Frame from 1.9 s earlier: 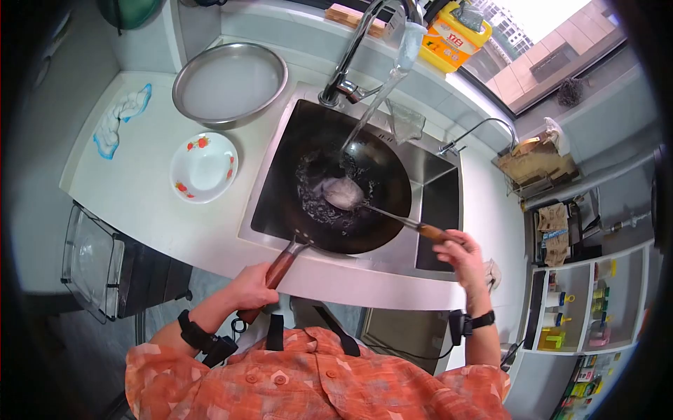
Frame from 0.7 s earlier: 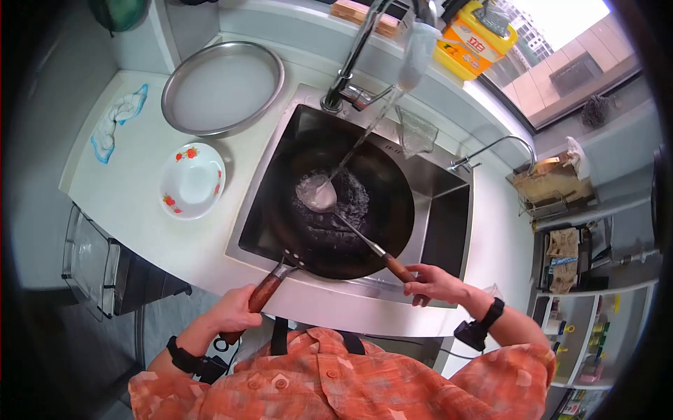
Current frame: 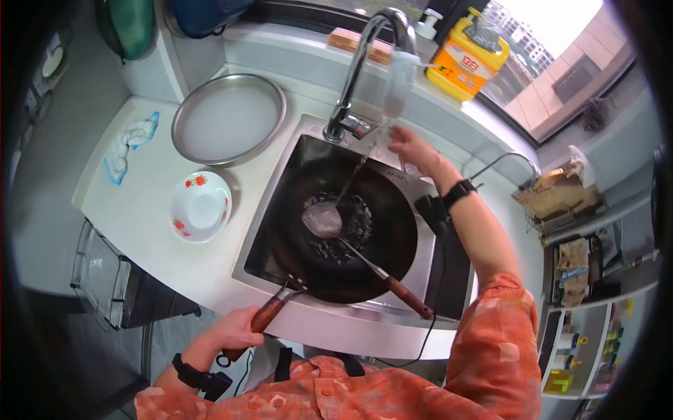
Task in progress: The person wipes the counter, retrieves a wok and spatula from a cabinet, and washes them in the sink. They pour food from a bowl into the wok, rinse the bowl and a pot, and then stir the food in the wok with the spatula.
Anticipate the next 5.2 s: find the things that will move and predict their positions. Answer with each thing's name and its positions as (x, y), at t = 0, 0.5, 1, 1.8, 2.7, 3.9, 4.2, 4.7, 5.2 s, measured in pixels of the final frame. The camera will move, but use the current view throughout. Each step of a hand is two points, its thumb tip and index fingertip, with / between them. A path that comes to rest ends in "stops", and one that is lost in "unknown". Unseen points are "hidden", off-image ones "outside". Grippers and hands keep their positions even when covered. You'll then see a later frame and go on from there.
black wok with wooden handle: (343, 231) (340, 231) (343, 229) (347, 234) (400, 232) outside outside hidden outside
metal spatula with wooden handle: (366, 260) (366, 260) (396, 261) (352, 309) (379, 315) outside outside hidden hidden
left hand: (262, 338)/(260, 323) (266, 346)/(273, 330) (263, 346)/(266, 333) (222, 321)/(230, 300) (235, 311)/(249, 292) outside outside unknown
right hand: (389, 150)/(388, 135) (415, 288)/(415, 276) (425, 309)/(424, 295) (361, 370)/(372, 354) (362, 381)/(379, 367) outside unknown

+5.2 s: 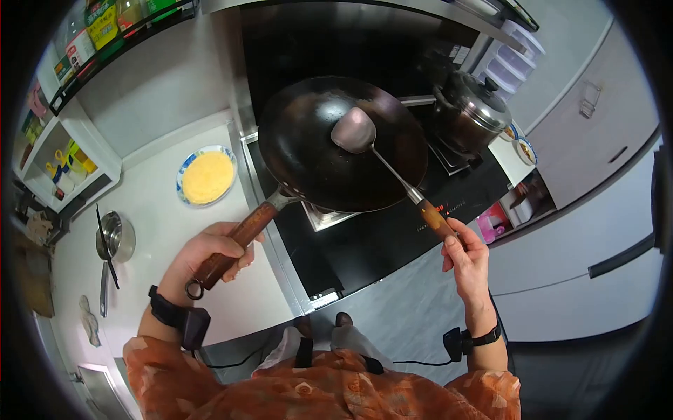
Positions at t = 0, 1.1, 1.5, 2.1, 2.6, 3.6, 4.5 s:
black wok with wooden handle: (343, 144) (331, 148) (327, 148) (352, 145) stops
metal spatula with wooden handle: (400, 178) (425, 168) (406, 182) stops
blue-and-white patterned bowl: (510, 131) (510, 131) (510, 131) (510, 131) (510, 131) (525, 134) (438, 270)
left hand: (238, 250)/(258, 239) (200, 222)/(192, 201) (188, 216)/(176, 194) (277, 249)/(248, 235) (402, 262)/(387, 262) (408, 275)/(399, 264) (426, 295)/(417, 280)
right hand: (449, 236)/(448, 222) (474, 217)/(476, 204) (459, 234)/(463, 221) (505, 200)/(502, 185) (517, 147)/(512, 147) (530, 146)/(526, 144) (467, 272)/(453, 268)

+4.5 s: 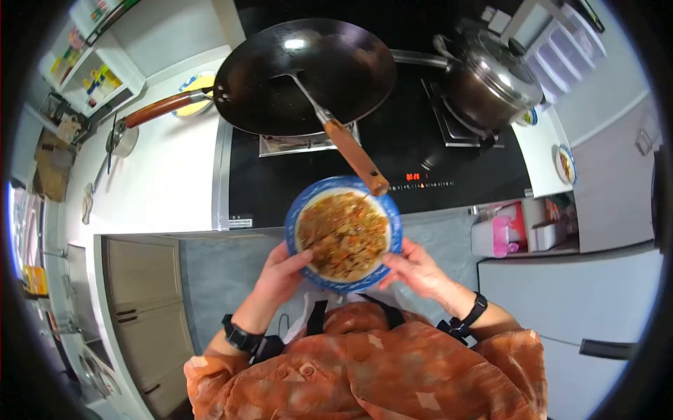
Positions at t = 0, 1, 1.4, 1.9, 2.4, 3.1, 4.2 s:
metal spatula with wooden handle: (323, 115) (399, 56) (379, 62) (363, 63) (361, 82) (350, 92) (334, 112)
blue-and-white patterned bowl: (344, 233) (257, 65) (276, 55) (274, 52) (281, 43) (208, 62) (83, 241)
left hand: (309, 254)/(317, 234) (235, 49)/(235, 55) (271, 22)/(256, 26) (269, 17)/(260, 20) (285, 13)/(271, 12) (158, 69)/(176, 66) (72, 259)/(77, 250)
right hand: (386, 255)/(377, 244) (443, 81)/(440, 67) (427, 106)/(428, 87) (420, 107)/(420, 89) (430, 146)/(417, 115) (385, 152)/(369, 129) (115, 172)/(121, 181)

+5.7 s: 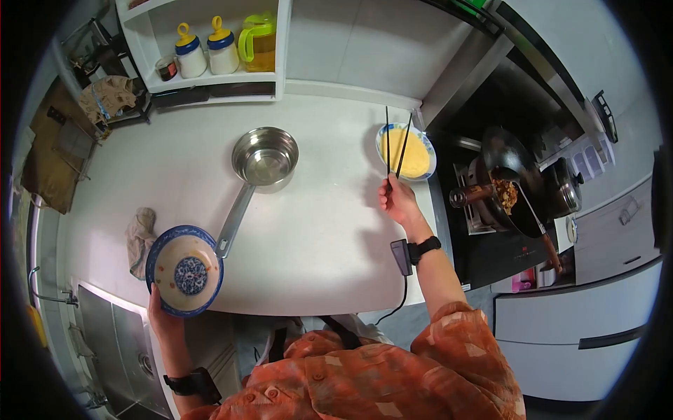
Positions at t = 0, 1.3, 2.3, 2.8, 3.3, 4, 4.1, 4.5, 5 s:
metal spatula with wooden handle: (537, 222) (537, 222) (537, 222) (537, 222) (537, 222) (537, 222) (537, 222) (537, 226) (583, 213)
blue-and-white patterned bowl: (185, 271) (194, 241) (195, 243) (200, 245) (214, 258) (325, 307) (363, 301) (488, 248) (536, 196)
small steel saucepan: (265, 159) (255, 171) (244, 180) (241, 176) (251, 170) (266, 173) stops
left hand: (152, 286)/(161, 273) (171, 255)/(175, 245) (172, 255)/(177, 246) (172, 255)/(180, 246) (177, 264)/(187, 256) (285, 317)/(299, 299) (330, 312)/(340, 292) (476, 241)/(476, 231) (534, 185)/(523, 182)
right hand: (391, 173)/(385, 184) (267, 234)/(266, 245) (264, 252)/(272, 259) (263, 246)/(272, 254) (274, 225)/(265, 240) (511, 276)/(508, 270) (531, 268)/(532, 259) (546, 257)/(553, 243) (604, 244)/(601, 232)

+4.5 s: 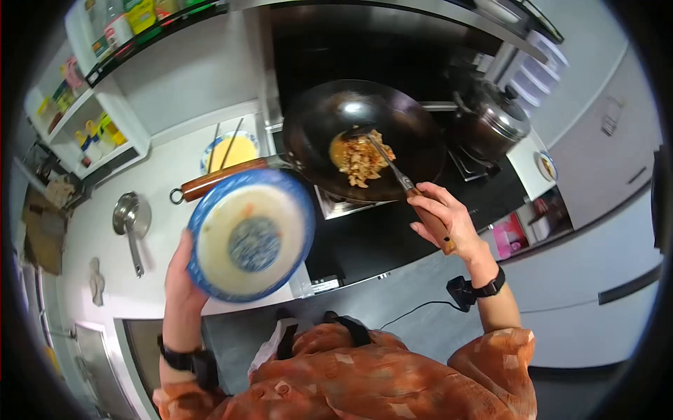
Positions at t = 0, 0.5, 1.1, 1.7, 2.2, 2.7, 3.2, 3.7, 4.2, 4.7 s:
metal spatula with wooden handle: (403, 180) (475, 126) (446, 155) (449, 152) (460, 163) (474, 178) (456, 149) (442, 134) (435, 146) (438, 143)
blue-and-white patterned bowl: (251, 235) (316, 142) (339, 134) (337, 135) (325, 126) (334, 112) (264, 132) (257, 254) (214, 254) (200, 251)
left hand: (185, 231)/(209, 220) (270, 132)/(286, 135) (298, 117)/(308, 121) (306, 119)/(310, 123) (310, 121)/(302, 105) (311, 116)/(324, 79) (225, 151)/(226, 136) (226, 266)/(231, 252) (195, 268)/(197, 261) (182, 266)/(185, 262)
right hand: (418, 223)/(416, 198) (538, 161)/(524, 143) (528, 175)/(509, 159) (510, 185)/(502, 166) (512, 194)/(504, 179) (528, 202)/(519, 188) (504, 167)/(498, 156) (476, 145)/(472, 138) (480, 160)/(474, 147) (477, 159)/(474, 148)

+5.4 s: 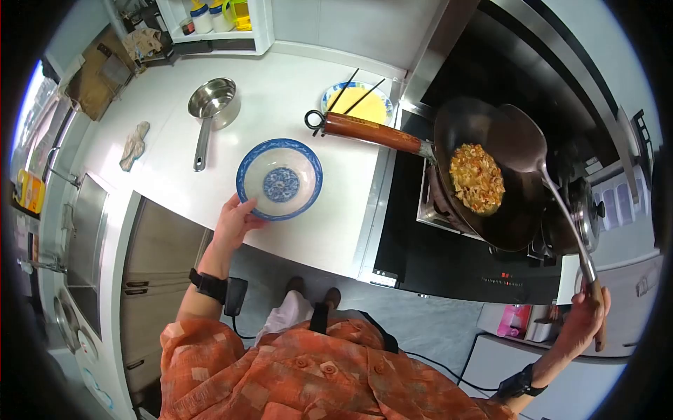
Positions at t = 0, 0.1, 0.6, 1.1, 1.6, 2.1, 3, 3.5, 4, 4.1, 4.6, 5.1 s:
metal spatula with wooden handle: (568, 215) (542, 229) (316, 209) (310, 212) (327, 217) stops
blue-and-white patterned bowl: (280, 180) (279, 180) (260, 164) (266, 146) stops
left hand: (253, 197)/(258, 193) (253, 199)/(258, 193) (237, 184)/(242, 176) (242, 167)/(246, 164) (278, 218)/(273, 199) (284, 215)/(276, 200) stops
right hand: (599, 310)/(603, 285) (588, 322)/(590, 293) (345, 261)/(337, 247) (350, 262)/(327, 250) (374, 275)/(370, 265) (426, 298)/(419, 302) (418, 293)/(426, 298) (417, 293)/(425, 298) (419, 294)/(423, 296) (420, 294)/(423, 295) (437, 303)/(439, 302) (511, 296)/(511, 286)

